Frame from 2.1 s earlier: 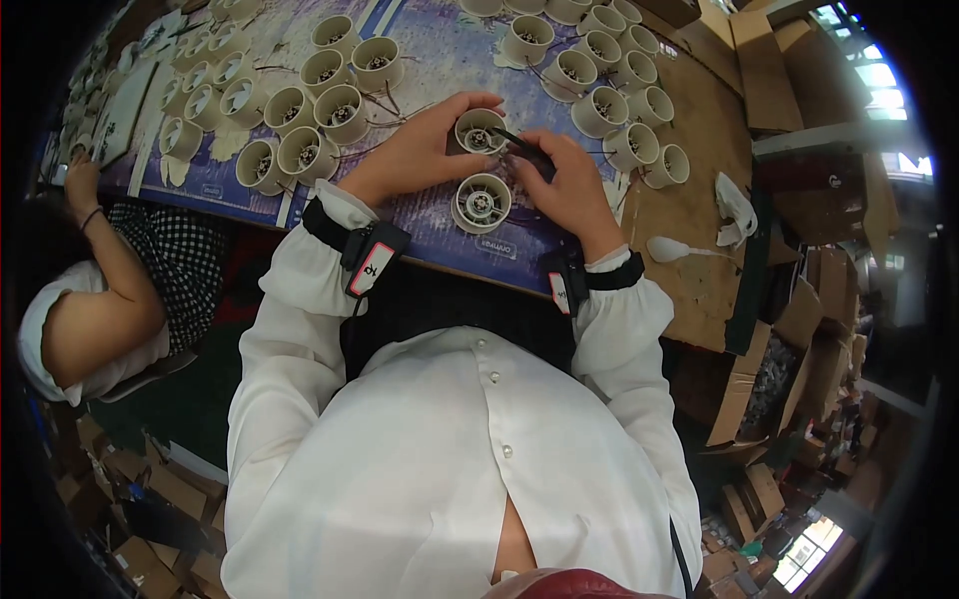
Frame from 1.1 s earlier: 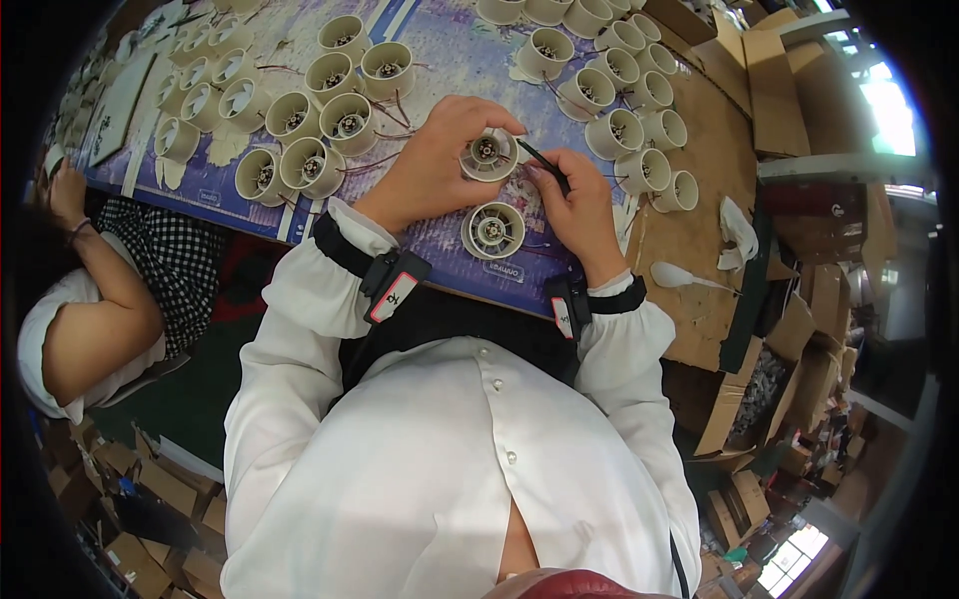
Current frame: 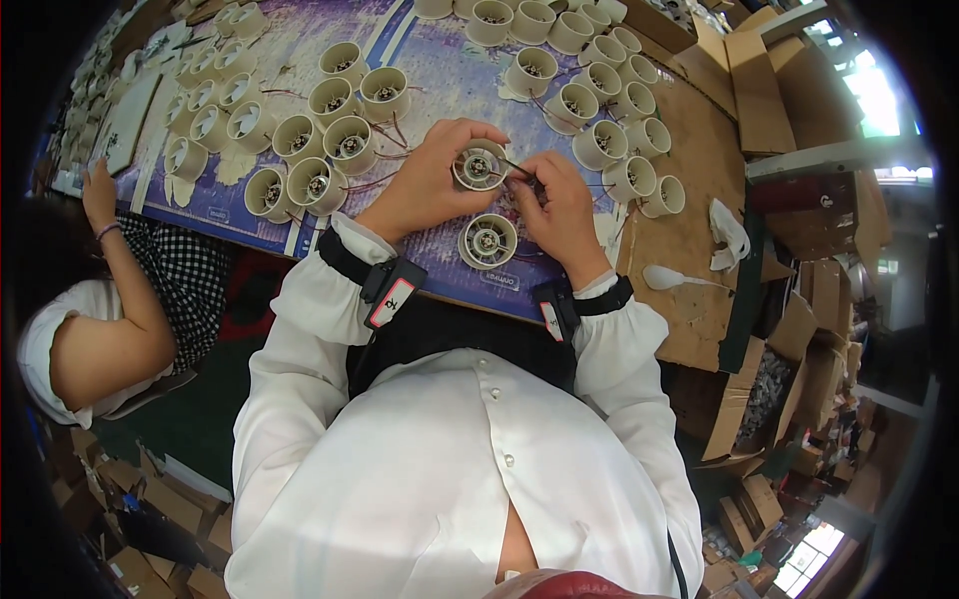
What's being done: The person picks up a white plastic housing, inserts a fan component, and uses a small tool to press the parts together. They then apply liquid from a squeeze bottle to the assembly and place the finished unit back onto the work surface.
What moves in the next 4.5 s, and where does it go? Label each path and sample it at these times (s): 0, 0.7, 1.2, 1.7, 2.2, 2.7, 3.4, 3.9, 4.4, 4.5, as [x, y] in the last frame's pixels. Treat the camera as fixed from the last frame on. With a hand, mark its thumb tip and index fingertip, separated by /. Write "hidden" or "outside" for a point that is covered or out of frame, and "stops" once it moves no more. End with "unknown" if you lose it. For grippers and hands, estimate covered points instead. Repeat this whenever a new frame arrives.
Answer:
black tweezers: [520, 171] [520, 184] [513, 184] [514, 195] [534, 194] [555, 147] [530, 147] [536, 145] [529, 151] [529, 152]
white plastic fan housing: [479, 166] [470, 154] [469, 145] [474, 155] stops
left hand: [489, 191]/[500, 141] [484, 168]/[489, 121] [477, 164]/[490, 123] [492, 177]/[487, 131] [493, 184]/[485, 138] stops
right hand: [519, 184]/[522, 175] [514, 185]/[513, 172] [523, 193]/[507, 178] [520, 199]/[508, 191] [542, 186]/[531, 175] [535, 159]/[533, 144] [500, 157]/[503, 151] stops

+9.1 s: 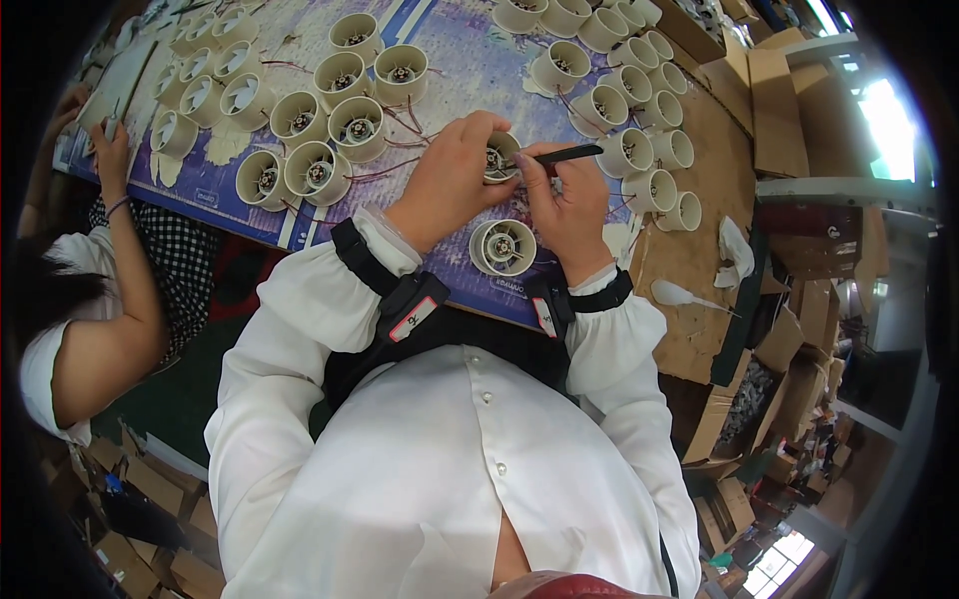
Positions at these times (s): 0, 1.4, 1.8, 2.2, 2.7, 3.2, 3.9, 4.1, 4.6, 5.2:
black tweezers: [556, 156] [550, 156] [665, 162] [574, 89] [530, 71] [523, 72] [579, 137] [547, 145] [542, 141] [543, 152]
white plastic fan housing: hidden [498, 157] [501, 155] [513, 203] [516, 213] stops
white plastic fan housing: [560, 67] [560, 67] [560, 67] [560, 67] [537, 66] [542, 60] [505, 130] [503, 130] stops
right hand: [522, 160]/[526, 155] [520, 158]/[522, 151] [643, 152]/[625, 151] [583, 104]/[587, 87] [541, 91]/[535, 71] [540, 83]/[537, 60] [566, 150]/[566, 129] [541, 158]/[543, 135] [533, 161]/[543, 151] [536, 164]/[542, 151]

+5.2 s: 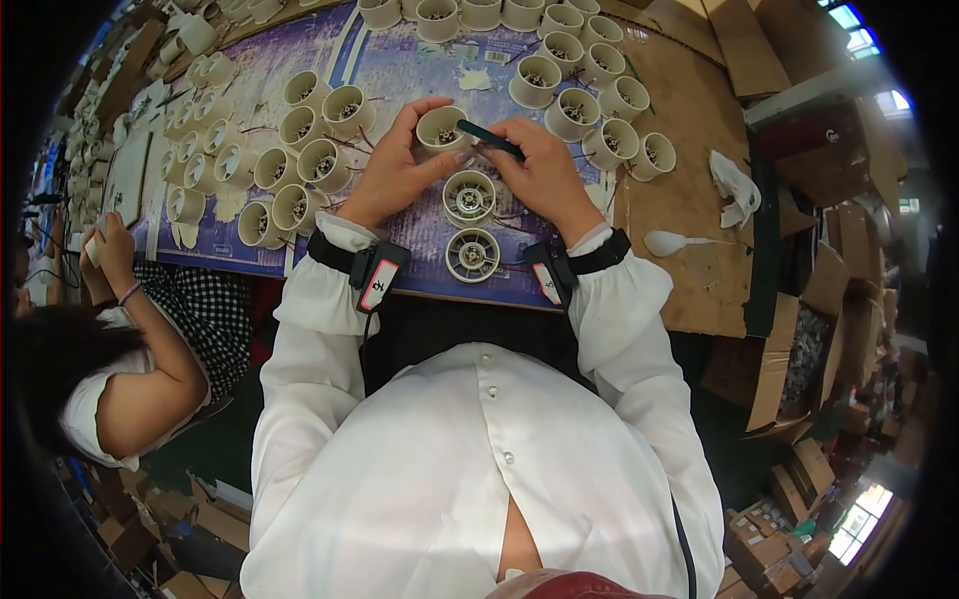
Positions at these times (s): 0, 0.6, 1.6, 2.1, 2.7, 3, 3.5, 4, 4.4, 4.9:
black tweezers: [491, 139] [486, 143] [491, 167] [536, 112] [513, 121] [507, 120] [499, 129] [505, 121] [500, 125] [538, 109]
right hand: [487, 152]/[491, 139] [485, 153]/[485, 140] [507, 165]/[489, 154] [518, 119]/[511, 103] [481, 137]/[485, 128] [473, 140]/[478, 130] [469, 144]/[475, 135] [472, 138]/[478, 128] [471, 140]/[475, 131] [494, 120]/[497, 118]

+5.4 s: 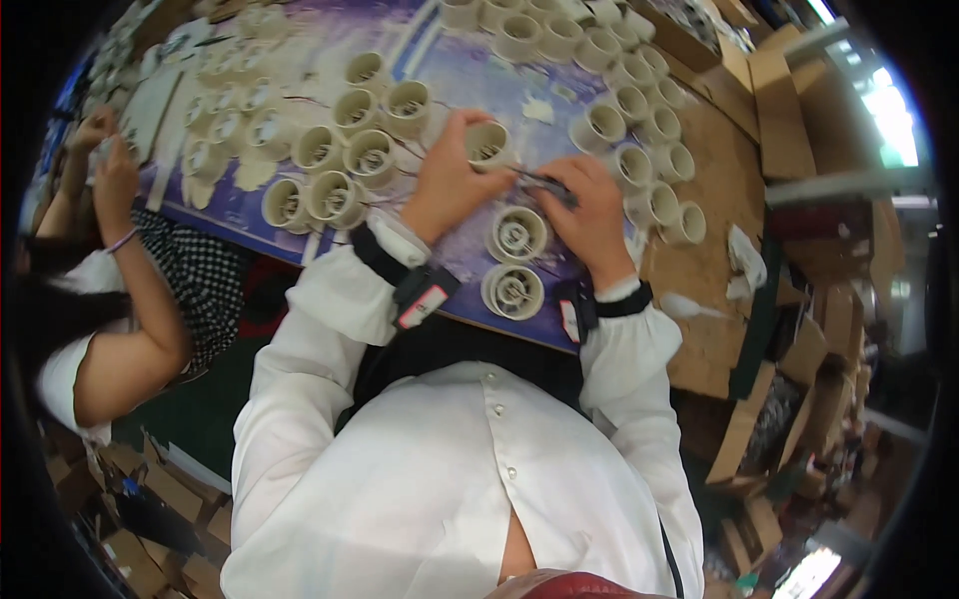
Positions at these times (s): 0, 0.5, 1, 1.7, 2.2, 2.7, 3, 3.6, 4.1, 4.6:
black tweezers: [542, 184] [569, 192] [562, 184] [603, 163] [602, 163] [626, 177] [588, 171] [577, 170] stops
white plastic fan housing: [485, 147] [508, 152] [507, 147] [523, 165] [526, 168] [537, 177] [513, 168] [520, 173] stops
left hand: [514, 174]/[486, 122] [536, 176]/[508, 131] [538, 175]/[511, 129] [537, 187]/[526, 139] [538, 191]/[525, 144] [546, 203]/[535, 153] [527, 195]/[512, 141] [529, 196]/[517, 145] stops
right hand: [542, 188]/[547, 173] [556, 194]/[557, 182] [549, 187]/[553, 180] [593, 167]/[591, 153] [586, 173]/[582, 164] [600, 178]/[603, 164] [559, 170]/[562, 164] [545, 176]/[550, 171] stops

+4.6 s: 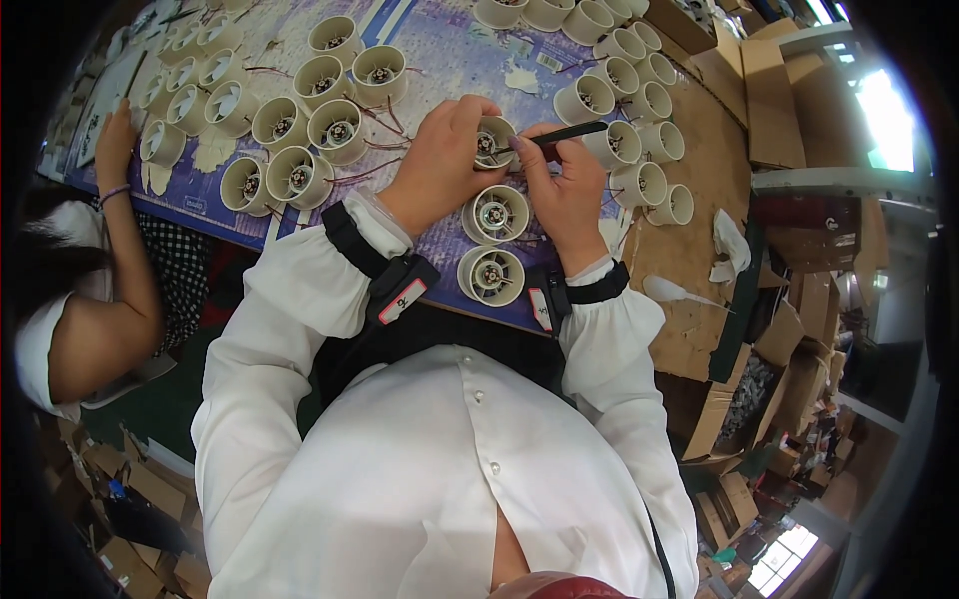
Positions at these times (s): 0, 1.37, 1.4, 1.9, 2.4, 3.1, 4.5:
black tweezers: [556, 136] [546, 144] [546, 144] [556, 141] [549, 138] [618, 308] [628, 316]
white plastic fan housing: [491, 142] [495, 145] [495, 145] [494, 145] [489, 141] [481, 134] [502, 166]
left hand: [506, 162]/[493, 113] [505, 163]/[499, 115] [505, 163]/[499, 115] [504, 165]/[497, 115] [500, 164]/[491, 113] [503, 136]/[477, 87] [477, 258]/[486, 237]
right hand: [516, 140]/[524, 136] [514, 144]/[523, 141] [514, 144]/[522, 140] [517, 145]/[524, 140] [514, 144]/[520, 138] [619, 323]/[630, 312] [492, 301]/[535, 222]

